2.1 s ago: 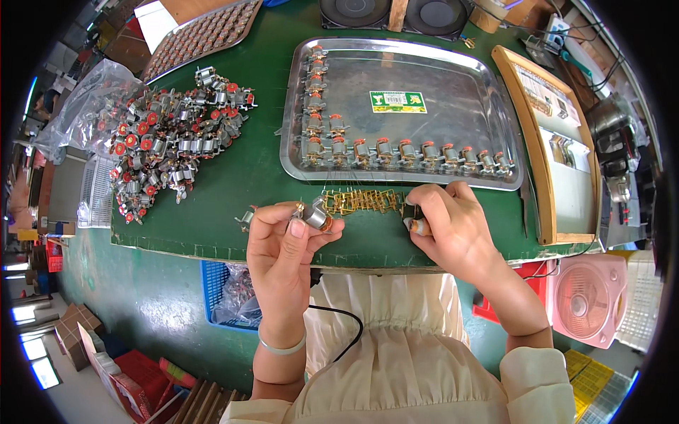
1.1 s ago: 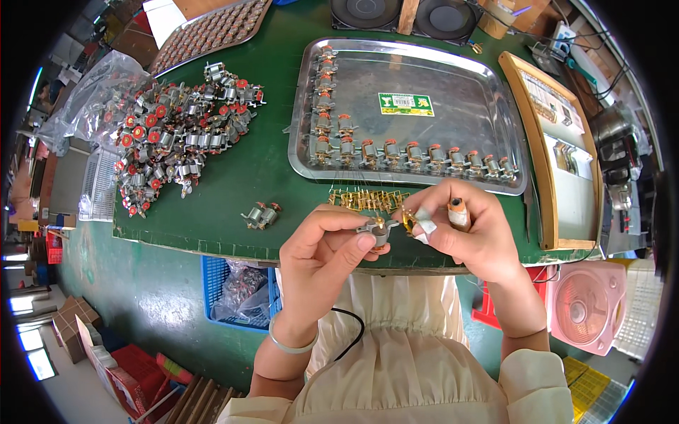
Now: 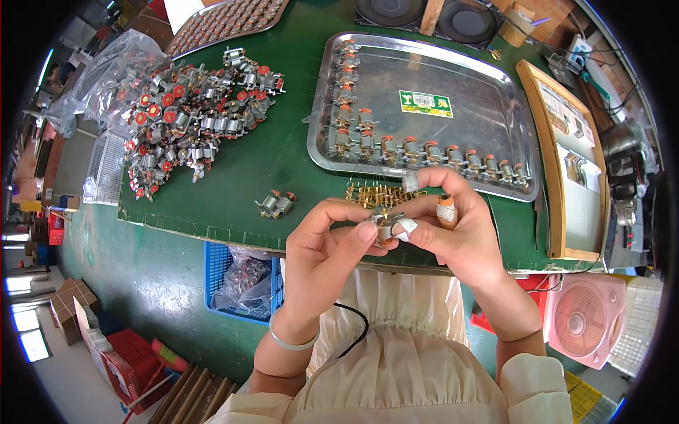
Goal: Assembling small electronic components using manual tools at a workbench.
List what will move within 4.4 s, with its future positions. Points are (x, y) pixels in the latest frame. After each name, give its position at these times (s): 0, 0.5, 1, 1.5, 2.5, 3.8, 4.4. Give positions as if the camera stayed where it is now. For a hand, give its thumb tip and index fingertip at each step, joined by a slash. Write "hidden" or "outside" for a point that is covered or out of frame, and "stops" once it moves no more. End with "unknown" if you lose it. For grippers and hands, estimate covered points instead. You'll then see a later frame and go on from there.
silver cylindrical meter movement: (385, 227) (324, 224) (307, 208) (309, 212) hidden (384, 231) (385, 233)
orange-handled screwdriver: (447, 211) (447, 244) (372, 243) (376, 254) (394, 239) (452, 195) (428, 187)
small gold rectangular coil frame: (384, 219) (325, 221) (307, 205) (309, 209) hidden hidden hidden
left hand: (373, 232)/(368, 215) (320, 237)/(306, 197) (292, 220)/(290, 186) (299, 224)/(288, 191) unknown
right hand: (407, 225)/(412, 182) (435, 235)/(422, 207) (376, 257)/(369, 221) (391, 236)/(358, 242) (402, 239)/(390, 237) (441, 213)/(460, 146) (413, 198)/(429, 145)

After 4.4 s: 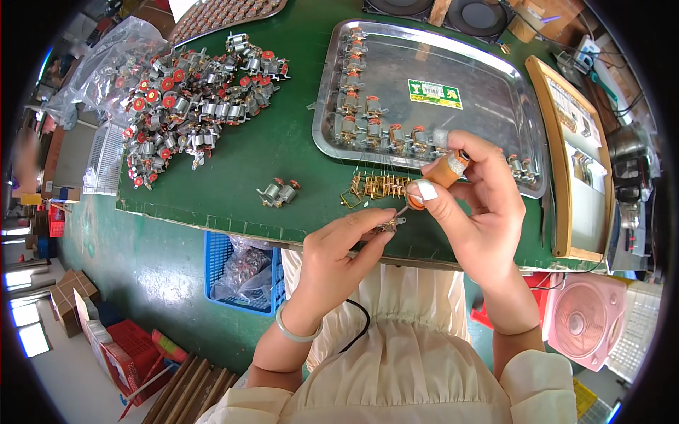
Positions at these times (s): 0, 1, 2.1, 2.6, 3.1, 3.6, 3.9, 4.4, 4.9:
orange-handled screwdriver: (437, 178) (427, 186) (420, 177) (427, 174) (425, 171) (424, 172) (421, 184) (428, 181) (429, 177)
right hand: (421, 189)/(440, 134) (435, 192)/(428, 143) (419, 174)/(425, 125) (436, 165)/(440, 126) (412, 168)/(428, 131) (422, 155)/(432, 128) (401, 183)/(419, 137) (427, 174)/(439, 129) (427, 168)/(435, 129)

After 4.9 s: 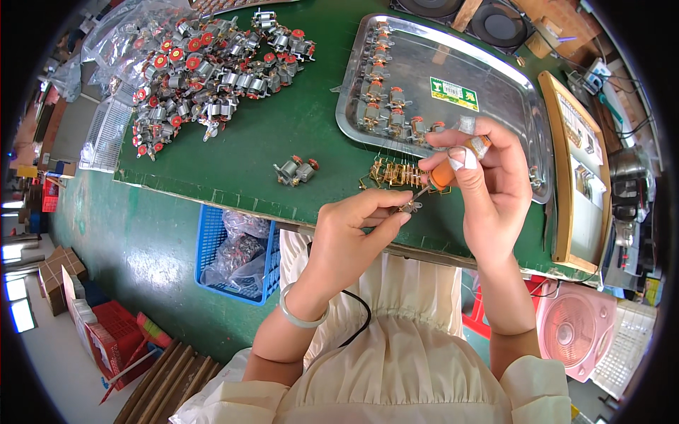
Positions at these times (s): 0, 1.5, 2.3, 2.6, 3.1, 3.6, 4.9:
orange-handled screwdriver: (454, 166) (445, 163) (453, 169) (450, 179) (452, 181) (447, 180) (463, 215)
left hand: (400, 218)/(404, 195) (403, 216)/(406, 195) (401, 218)/(404, 196) (401, 221)/(404, 200) (398, 221)/(402, 198) (397, 220)/(401, 199) (377, 192)/(396, 176)
right hand: (454, 157)/(462, 123) (453, 157)/(458, 112) (452, 173)/(455, 121) (454, 192)/(452, 131) (451, 195)/(451, 153) (445, 188)/(445, 152) (434, 219)/(423, 202)

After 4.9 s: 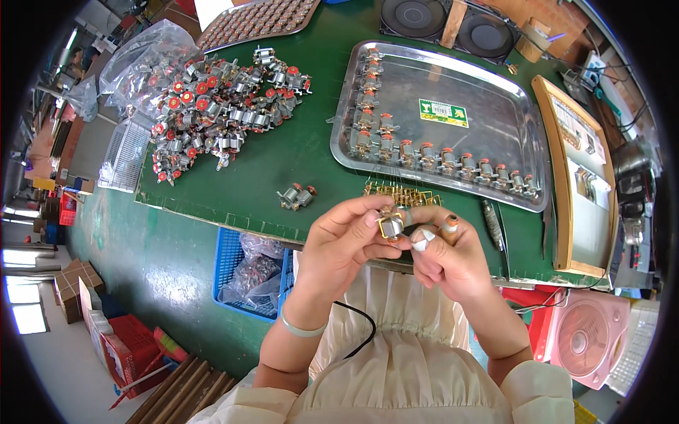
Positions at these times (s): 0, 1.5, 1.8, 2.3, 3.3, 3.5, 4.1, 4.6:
silver cylindrical meter movement: (392, 225) (415, 224) (413, 223) (410, 224) (425, 234) (427, 238) stops
orange-handled screwdriver: (449, 229) (464, 253) (464, 250) (507, 245) (537, 243) (510, 239) (485, 216) (491, 226)
small gold rectangular coil frame: (386, 226) (408, 219) (408, 220) (406, 220) hidden hidden hidden hidden
gray tape-wrapped hand tool: (492, 225) (492, 225) (492, 225) (492, 225) (500, 229) (470, 230) (447, 222) (451, 224)
left hand: (366, 212)/(385, 196) (407, 240)/(402, 200) (405, 237)/(402, 199) (407, 235)/(403, 201) (420, 244)/(427, 219) (421, 247)/(428, 224) stops
right hand: (420, 234)/(411, 219) (427, 234)/(436, 214) (427, 232)/(433, 212) (476, 231)/(494, 202) (502, 238)/(511, 217) (474, 235)/(484, 214) (452, 220)/(466, 210) (468, 230)/(468, 210)

